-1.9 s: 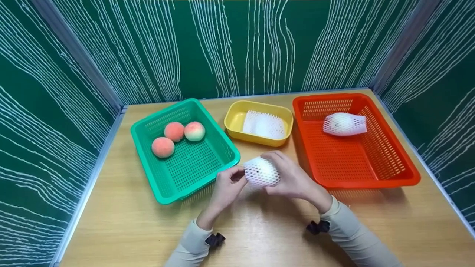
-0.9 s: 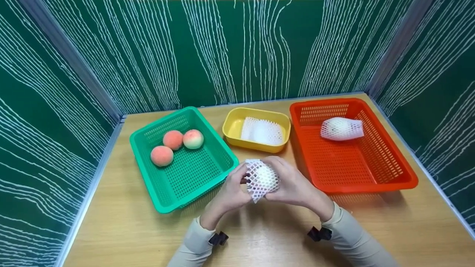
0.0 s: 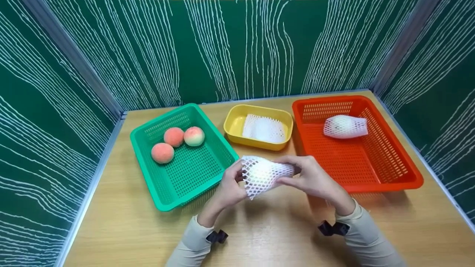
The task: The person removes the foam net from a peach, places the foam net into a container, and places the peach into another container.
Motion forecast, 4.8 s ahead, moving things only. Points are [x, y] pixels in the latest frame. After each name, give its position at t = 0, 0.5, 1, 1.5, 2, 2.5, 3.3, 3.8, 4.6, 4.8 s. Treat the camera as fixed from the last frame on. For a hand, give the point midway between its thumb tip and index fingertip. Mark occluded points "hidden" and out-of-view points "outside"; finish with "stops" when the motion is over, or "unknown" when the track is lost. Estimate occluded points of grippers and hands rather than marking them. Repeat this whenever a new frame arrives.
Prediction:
pale yellow-pink peach: [258, 173] [258, 174] [256, 172] [248, 169] [241, 165] [240, 165] [236, 165] [237, 167] stops
white foam net: [264, 175] [267, 174] [276, 174] [286, 171] [287, 161] [270, 131] [274, 107] [279, 115] [270, 123] [270, 123]
left hand: [266, 177] [264, 175] [265, 172] [258, 169] [249, 165] [248, 164] [245, 164] [246, 165] [249, 168] [250, 167]
right hand: [284, 171] [297, 168] [309, 167] [318, 168] [317, 167] [293, 145] [281, 117] [282, 121] [269, 130] [268, 131]

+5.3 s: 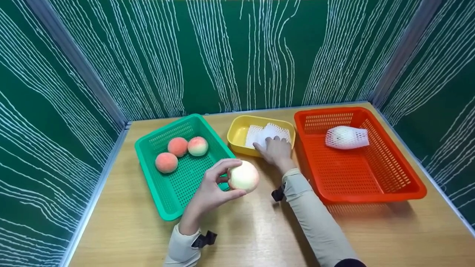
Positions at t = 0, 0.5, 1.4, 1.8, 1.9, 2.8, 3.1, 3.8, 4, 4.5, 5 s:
pale yellow-pink peach: [243, 177] [241, 176] [237, 179] [227, 175] [224, 173] [194, 150] [190, 149] [186, 155] [187, 155] [188, 158] [190, 161]
left hand: [254, 175] [251, 175] [246, 176] [240, 172] [236, 170] [208, 148] [204, 145] [199, 151] [199, 152] [202, 154] [204, 158]
right hand: [271, 141] [265, 140] [246, 172] [244, 176] stops

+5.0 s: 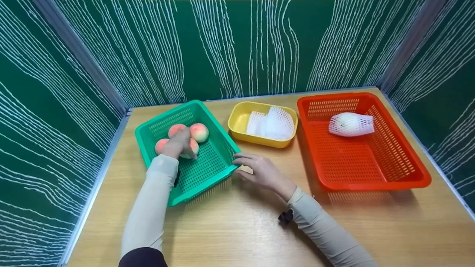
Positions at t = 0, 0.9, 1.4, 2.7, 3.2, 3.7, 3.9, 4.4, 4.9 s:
left hand: [204, 145] [205, 135] [227, 136] [270, 171] [273, 175] [294, 179] [305, 180] [329, 182] [343, 184]
right hand: [243, 166] [245, 166] [252, 172] [298, 178] [314, 167] [338, 135] [340, 126] [344, 121] [350, 119]

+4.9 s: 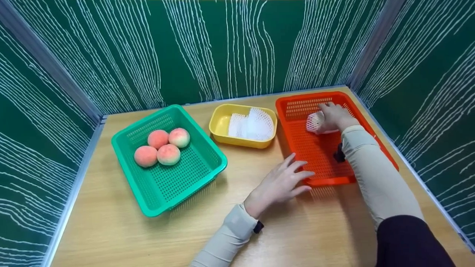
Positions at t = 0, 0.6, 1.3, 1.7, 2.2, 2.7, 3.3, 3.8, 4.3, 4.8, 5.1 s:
pale yellow-pink peach: [319, 122] [317, 122] [314, 121] [306, 122] [300, 127] [280, 148] [260, 168] [251, 177] stops
white foam net: [318, 123] [315, 123] [312, 122] [305, 124] [297, 129] [276, 153] [257, 171] [248, 180] stops
left hand: [322, 179] [322, 180] [322, 180] [321, 181] [304, 175] [270, 163] [253, 168] [248, 179] [244, 181] stops
right hand: [325, 117] [324, 119] [321, 117] [316, 118] [308, 124] [290, 144] [267, 165] [261, 174] stops

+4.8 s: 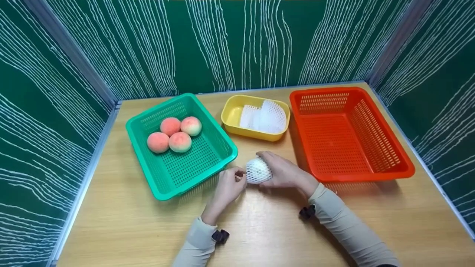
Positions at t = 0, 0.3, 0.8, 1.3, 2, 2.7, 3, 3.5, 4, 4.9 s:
pale yellow-pink peach: [259, 171] [259, 172] [258, 174] [258, 176] [259, 179] [258, 178] [259, 177] [257, 179] [253, 179] [249, 178]
white foam net: [258, 171] [258, 173] [259, 176] [258, 177] [260, 179] [265, 179] [264, 179] [266, 180] [274, 180] [288, 170]
right hand: [268, 168] [269, 169] [270, 173] [269, 176] [270, 179] [280, 176] [288, 177] [295, 178] [304, 176] [316, 169]

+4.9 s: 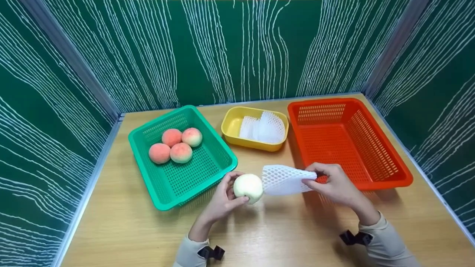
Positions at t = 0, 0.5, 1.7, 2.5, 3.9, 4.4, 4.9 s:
white foam net: [286, 179] [285, 173] [268, 135] [256, 115] [246, 119] stops
right hand: [313, 178] [312, 170] [288, 143] [270, 125] [251, 126] [245, 134] [245, 135]

